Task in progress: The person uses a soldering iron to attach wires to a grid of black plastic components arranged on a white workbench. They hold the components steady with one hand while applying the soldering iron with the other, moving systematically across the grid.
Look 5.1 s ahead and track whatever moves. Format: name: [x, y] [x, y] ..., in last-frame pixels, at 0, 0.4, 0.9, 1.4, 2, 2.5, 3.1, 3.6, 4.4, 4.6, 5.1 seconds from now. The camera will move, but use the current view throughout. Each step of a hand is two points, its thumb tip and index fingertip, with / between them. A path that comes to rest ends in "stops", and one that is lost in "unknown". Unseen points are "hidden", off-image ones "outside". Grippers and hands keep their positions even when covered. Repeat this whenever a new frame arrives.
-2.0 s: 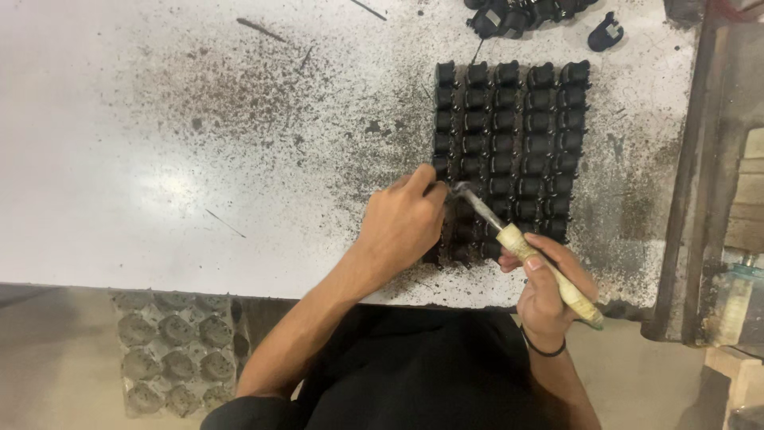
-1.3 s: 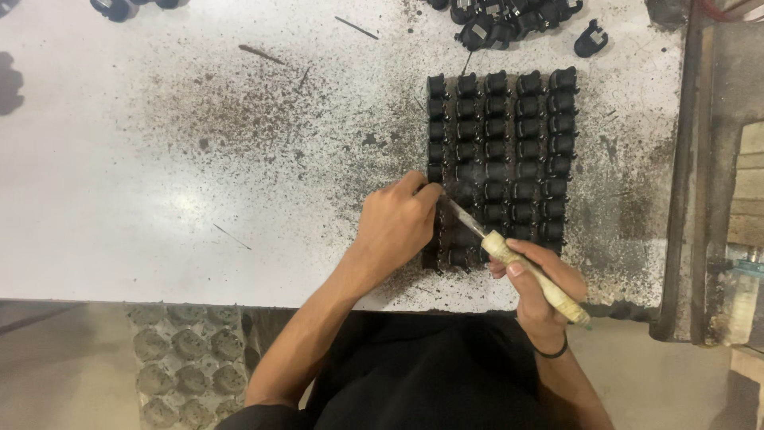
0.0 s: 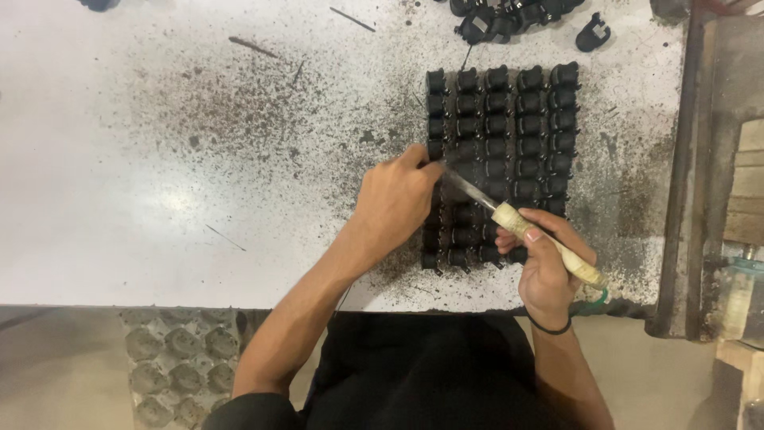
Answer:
soldering iron with cream handle: [523, 228] [530, 229] [522, 229] [528, 212] [523, 207] [524, 207] [526, 204] [525, 184] stops
thin solder wire: [349, 290] hidden hidden hidden [343, 279] [352, 274] [356, 275] [350, 267] stops
left hand: [424, 178]/[436, 167] [433, 184]/[435, 178] [425, 182]/[434, 172] [438, 157]/[458, 147] [426, 155]/[433, 151] [428, 158]/[434, 153] [432, 151]/[434, 142] [427, 113]/[449, 93] [436, 134]/[438, 129] [433, 133]/[437, 130] [430, 129]/[433, 124]
right hand: [534, 232]/[526, 211] [542, 231]/[533, 210] [531, 233]/[524, 211] [539, 213]/[530, 193] [529, 208]/[521, 189] [531, 208]/[523, 187] [534, 204]/[526, 183] [536, 185]/[528, 165] stops

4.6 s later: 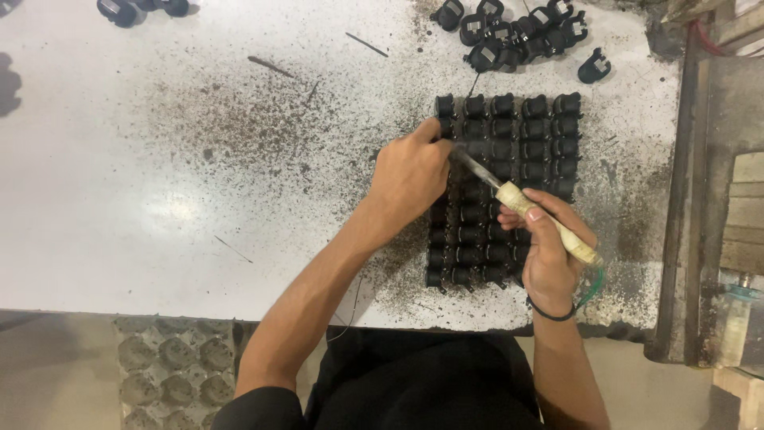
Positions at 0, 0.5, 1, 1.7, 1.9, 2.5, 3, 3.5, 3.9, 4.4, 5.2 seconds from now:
soldering iron with cream handle: [525, 207] [527, 206] [557, 172] [536, 168] [537, 168] [537, 169] [535, 167] [573, 156] [531, 143] stops
thin solder wire: [357, 289] [358, 286] [370, 301] [357, 279] [358, 273] [360, 282] [363, 283] [364, 283] [352, 262] [348, 262] [349, 270]
left hand: [440, 156]/[444, 154] [438, 153]/[440, 148] [475, 97]/[509, 82] [441, 124]/[445, 125] [442, 128]/[443, 126] [439, 134]/[446, 127] [440, 129]/[448, 126] [443, 126]/[451, 117] [433, 80]/[453, 71] [429, 105]/[441, 96] [438, 101]/[439, 103]
right hand: [536, 210]/[529, 190] [535, 208]/[528, 188] [571, 172]/[560, 156] [547, 169]/[535, 152] [548, 170]/[536, 153] [547, 170]/[536, 152] [548, 169]/[534, 151] [585, 158]/[574, 138] [537, 141]/[527, 124] [535, 143]/[525, 127] [540, 142]/[531, 125]

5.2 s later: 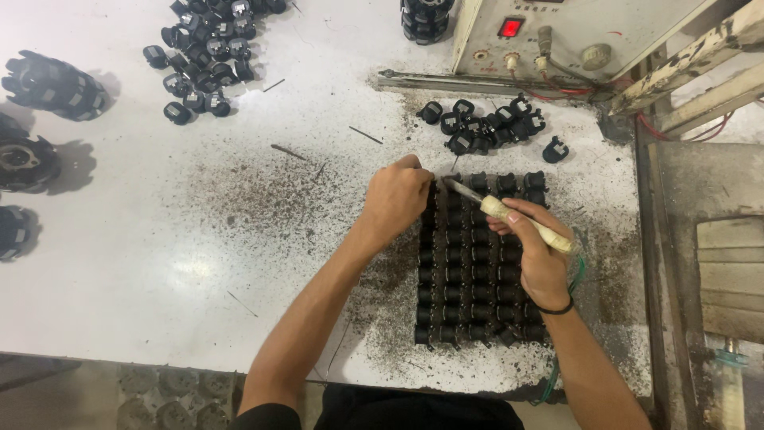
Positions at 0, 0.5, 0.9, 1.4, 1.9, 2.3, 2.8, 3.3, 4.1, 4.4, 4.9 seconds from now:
soldering iron with cream handle: [506, 215] [504, 216] [546, 219] [527, 220] [530, 218] [534, 218] [531, 218] [532, 241] [535, 239] [532, 243] [558, 255]
thin solder wire: [345, 330] [344, 328] [358, 312] [342, 346] [344, 344] [344, 347] [343, 347] [342, 356] [343, 361] [351, 353] [350, 350]
left hand: [425, 181]/[426, 182] [426, 178]/[427, 180] [453, 188]/[460, 191] [443, 188]/[450, 186] [448, 184]/[448, 187] [450, 183]/[451, 186] [455, 176]/[454, 178] [452, 200]/[455, 196] [449, 204]/[449, 204] [448, 202]/[453, 200] [447, 204]/[447, 195]
right hand: [513, 215]/[505, 201] [508, 217]/[500, 203] [558, 218]/[548, 202] [535, 220]/[527, 206] [538, 216]/[528, 205] [543, 216]/[534, 203] [540, 217]/[530, 204] [538, 242]/[531, 226] [545, 239]/[537, 224] [538, 244]/[530, 227] [569, 255]/[559, 236]

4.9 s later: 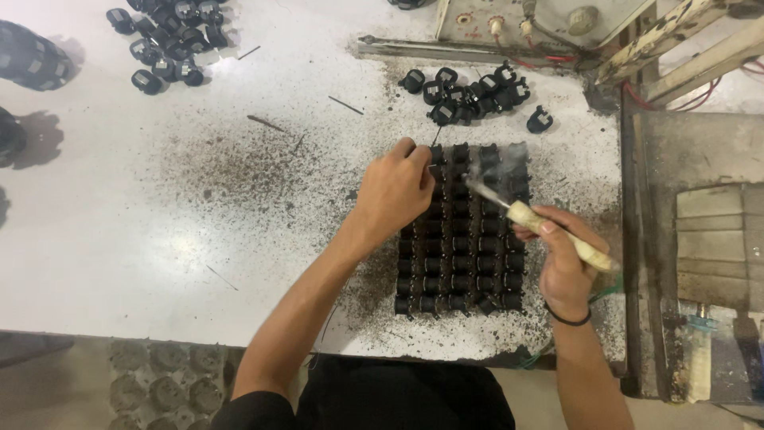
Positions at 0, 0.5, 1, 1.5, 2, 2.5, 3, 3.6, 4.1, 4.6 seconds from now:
soldering iron with cream handle: [536, 223] [513, 231] [521, 231] [516, 232] [517, 233] [516, 251] [518, 249] [523, 251] [511, 257] [552, 269]
thin solder wire: [330, 320] [327, 333] [325, 345] [334, 333] [323, 348] hidden hidden hidden hidden hidden
left hand: [427, 173]/[427, 165] [432, 189]/[433, 189] [433, 198]/[435, 193] [432, 193]/[435, 192] [437, 187]/[436, 184] [431, 210]/[437, 203] [432, 218]/[437, 209] [432, 213]/[435, 212] [432, 210]/[432, 208] [425, 216]/[428, 206]
right hand: [547, 223]/[537, 204] [523, 232]/[515, 216] [531, 229]/[521, 214] [527, 232]/[518, 217] [525, 230]/[518, 216] [526, 250]/[517, 236] [528, 247]/[518, 233] [534, 252]/[528, 237] [516, 256]/[511, 240] [566, 274]/[559, 253]

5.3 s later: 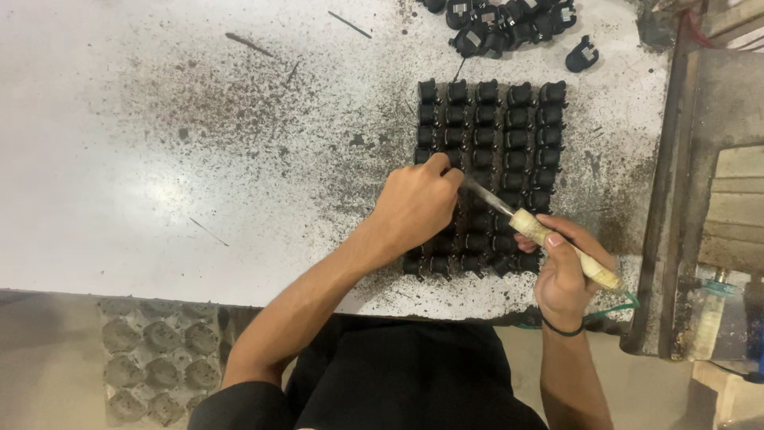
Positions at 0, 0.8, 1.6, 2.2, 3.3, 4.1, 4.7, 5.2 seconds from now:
soldering iron with cream handle: [538, 232] [533, 243] [558, 249] [531, 266] [524, 277] [522, 295] [508, 295] [513, 292]
left hand: [447, 191]/[448, 183] [443, 188]/[451, 181] [447, 184]/[445, 175] [443, 215]/[446, 207] [444, 208]/[448, 201] [439, 234]/[447, 223] stops
right hand: [555, 238]/[544, 218] [546, 246]/[539, 227] [574, 256]/[567, 231] [542, 269]/[534, 250] [531, 280]/[528, 258] [532, 302]/[526, 279] [517, 301]/[513, 277] [519, 297]/[516, 275]

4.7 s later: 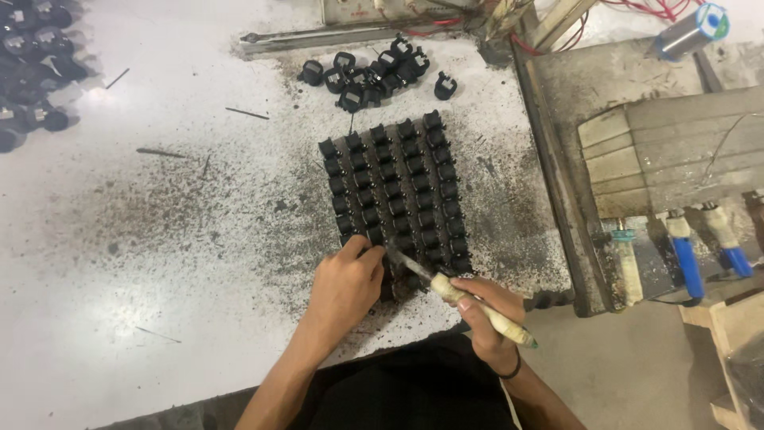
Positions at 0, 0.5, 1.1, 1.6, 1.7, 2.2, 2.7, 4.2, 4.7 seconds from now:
soldering iron with cream handle: [458, 297] [460, 293] [483, 290] [470, 304] [468, 303] [480, 294] [476, 287] [490, 311] [463, 328]
thin solder wire: hidden hidden hidden [281, 339] [281, 337] [288, 341] [290, 338] [376, 279] [386, 275]
left hand: [378, 262]/[383, 251] [375, 263]/[381, 249] [258, 269]/[258, 251] [365, 277]/[364, 265] [366, 280]/[366, 267] [374, 281]/[376, 265] [376, 278]/[380, 262] [359, 285]/[371, 270] [373, 285]/[379, 271]
right hand: [467, 300]/[457, 280] [465, 296]/[457, 277] [491, 298]/[485, 274] [475, 312]/[470, 283] [473, 313]/[470, 282] [482, 304]/[485, 277] [476, 304]/[483, 280] [494, 355]/[478, 295] [461, 331]/[462, 309]

